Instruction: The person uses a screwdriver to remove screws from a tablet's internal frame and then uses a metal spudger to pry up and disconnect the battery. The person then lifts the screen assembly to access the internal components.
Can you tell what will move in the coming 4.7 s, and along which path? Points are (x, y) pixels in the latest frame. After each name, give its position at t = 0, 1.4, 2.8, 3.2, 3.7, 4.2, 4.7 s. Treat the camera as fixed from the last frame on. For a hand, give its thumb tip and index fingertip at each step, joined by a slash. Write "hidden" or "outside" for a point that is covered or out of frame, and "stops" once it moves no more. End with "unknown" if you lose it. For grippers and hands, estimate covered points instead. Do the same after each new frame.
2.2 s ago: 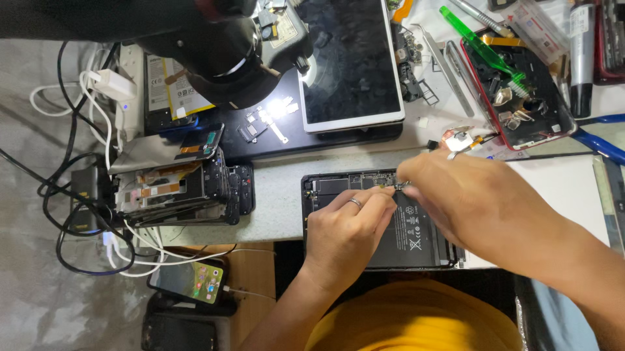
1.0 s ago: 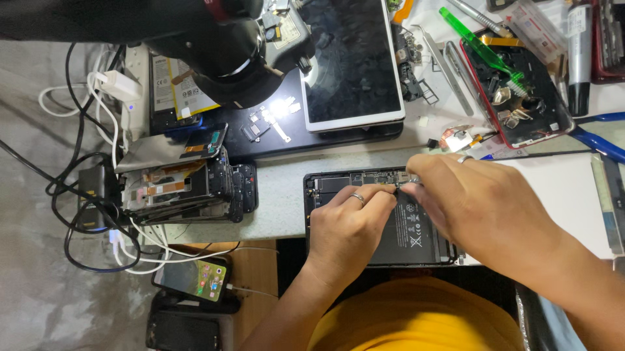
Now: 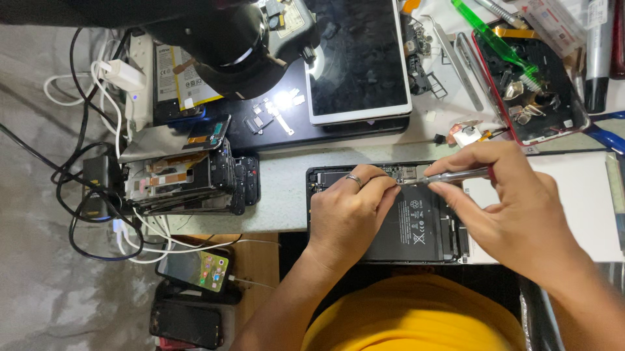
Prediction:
red-capped precision screwdriver: (453, 176) (406, 193) (468, 183) (458, 167) (484, 144) (480, 123) (441, 164)
opened tablet with exposed battery: (388, 215) (403, 217) (396, 210) stops
left hand: (396, 188)/(391, 185) outside (424, 269)/(412, 172) stops
right hand: (437, 187)/(458, 154) (407, 216)/(423, 176) (457, 195)/(437, 181) (434, 176)/(431, 182) (465, 150)/(467, 161) (463, 126)/(474, 125) (443, 175)/(438, 160)

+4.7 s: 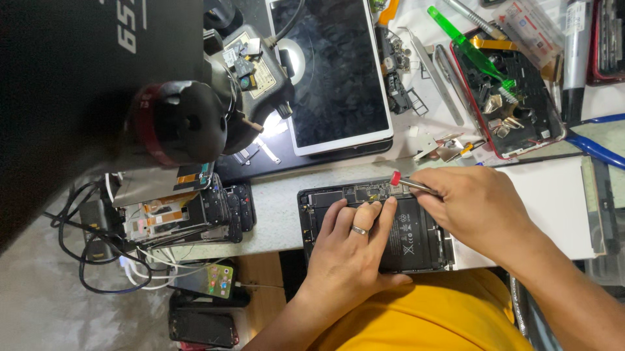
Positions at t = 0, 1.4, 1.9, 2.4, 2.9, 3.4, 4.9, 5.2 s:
red-capped precision screwdriver: (417, 186) (435, 197) (444, 208) (410, 203) (413, 202) (419, 197) outside outside
LCD panel with white back and black front: (539, 203) (539, 203) (539, 203) (539, 203) (539, 203) (539, 203) (518, 215) (513, 220)
right hand: (419, 197)/(414, 181) (433, 207)/(430, 191) (440, 216)/(440, 199) (429, 204)/(422, 183) (425, 206)/(427, 189) (423, 204)/(427, 184) (588, 244)/(592, 251) (581, 249)/(590, 254)

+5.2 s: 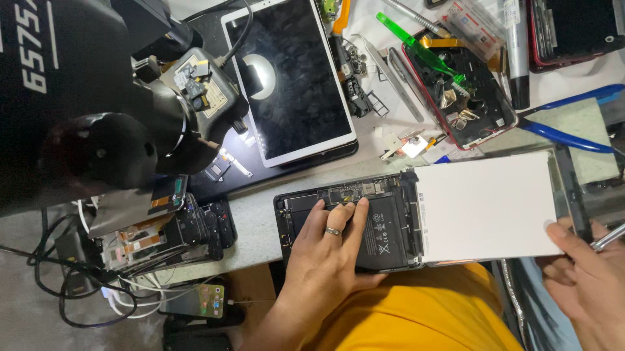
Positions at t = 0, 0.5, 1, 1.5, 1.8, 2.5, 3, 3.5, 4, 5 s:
red-capped precision screwdriver: (609, 237) (603, 236) (590, 231) (581, 218) (581, 214) (598, 155) (618, 83) hidden hidden outside
opened tablet with exposed battery: (352, 226) (352, 227) (349, 231) (329, 238) stops
LCD panel with white back and black front: (486, 208) (482, 213) (481, 211) (482, 206) (462, 194) (480, 165) (434, 143) (511, 47) (577, 70) outside
left hand: (380, 283)/(360, 201) (377, 280)/(361, 199) (392, 275)/(359, 202) (402, 176)/(392, 173) (387, 169)/(380, 162) (363, 183)/(354, 150) (372, 231)/(386, 243) (387, 145)/(368, 92) (419, 148)/(428, 125) (374, 216)/(378, 184)
right hand: (552, 229)/(560, 233) (551, 239)/(546, 234) (534, 238)/(544, 222) (557, 216)/(541, 214) (552, 214)/(543, 205) (597, 200)/(586, 219) (581, 101)/(557, 114) (609, 100)/(596, 102) outside outside

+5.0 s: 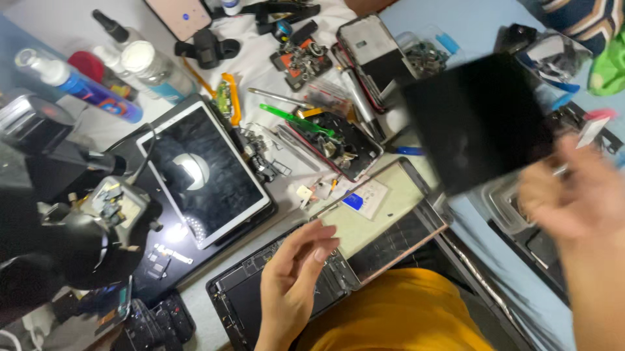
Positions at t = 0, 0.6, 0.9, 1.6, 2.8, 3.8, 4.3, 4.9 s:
red-capped precision screwdriver: (586, 137) (425, 90) (307, 104) (353, 160) (337, 226) (317, 221) (311, 243) (315, 240)
LCD panel with white back and black front: (476, 122) (299, 117) (210, 152) (194, 167) stops
left hand: (322, 251)/(319, 223) (321, 275)/(317, 260) (305, 287)/(300, 270) (315, 291)/(307, 285) (334, 303)/(328, 274) stops
right hand: (556, 141)/(557, 158) (391, 99)/(391, 105) (287, 118)/(287, 128) (337, 175)/(341, 166) (331, 234)/(324, 223) (315, 231)/(311, 218) (314, 251)/(305, 240) (314, 246)/(306, 234)

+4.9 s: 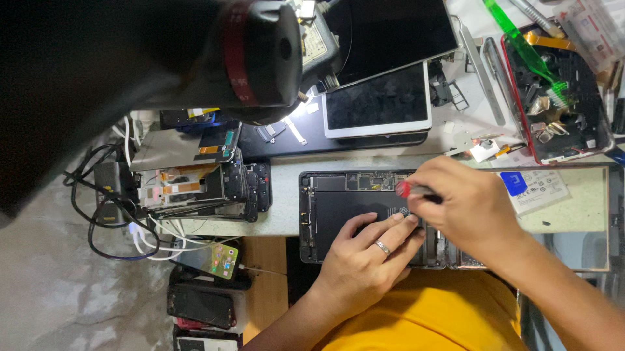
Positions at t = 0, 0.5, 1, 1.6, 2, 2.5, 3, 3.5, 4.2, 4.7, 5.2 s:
red-capped precision screwdriver: (420, 193) (451, 189) (463, 195) (467, 191) (437, 177) (429, 173) (441, 173) (523, 173) (498, 195) (501, 197) (481, 195)
left hand: (407, 259)/(421, 233) (373, 266)/(377, 222) (371, 266)/(376, 223) (424, 275)/(421, 213) (429, 274)/(432, 216) (429, 272)/(435, 217) (428, 271)/(434, 215) (429, 267)/(433, 216) (426, 262)/(435, 217) (428, 268)/(435, 220) (424, 268)/(433, 219)
right hand: (413, 198)/(414, 181) (444, 197)/(429, 179) (444, 197)/(436, 184) (448, 194)/(444, 177) (440, 193)/(431, 169) (432, 189)/(430, 167) (437, 184)/(444, 174) (507, 170)/(487, 168) (482, 196)/(498, 180) (489, 198)/(509, 183) (482, 207)/(487, 195)

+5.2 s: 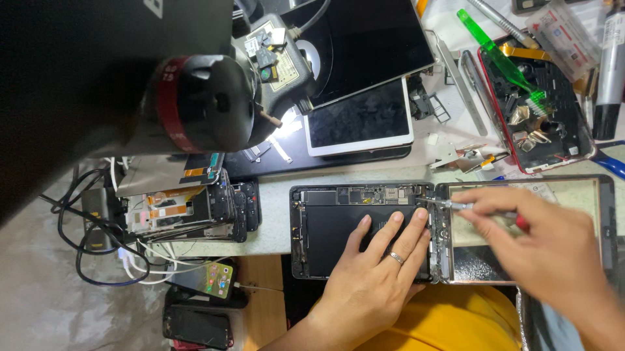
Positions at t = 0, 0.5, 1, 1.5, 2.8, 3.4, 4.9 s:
red-capped precision screwdriver: (471, 207) (446, 199) (432, 190) (431, 193) (450, 201) (383, 195) (386, 221)
opened tablet with exposed battery: (363, 233) (363, 232) (370, 233) (376, 233) (385, 235) (386, 238) (376, 237)
left hand: (418, 283)/(423, 233) (418, 282)/(425, 234) (417, 282)/(429, 241) (426, 297)/(435, 244) (433, 289)/(444, 245) (450, 296)/(451, 252) (416, 288)/(422, 263)
right hand: (472, 219)/(476, 207) (468, 206)/(469, 191) (450, 199)/(445, 184) (453, 207)/(443, 190) (464, 211)/(460, 196) (403, 212)/(398, 195) (400, 238)/(400, 221)

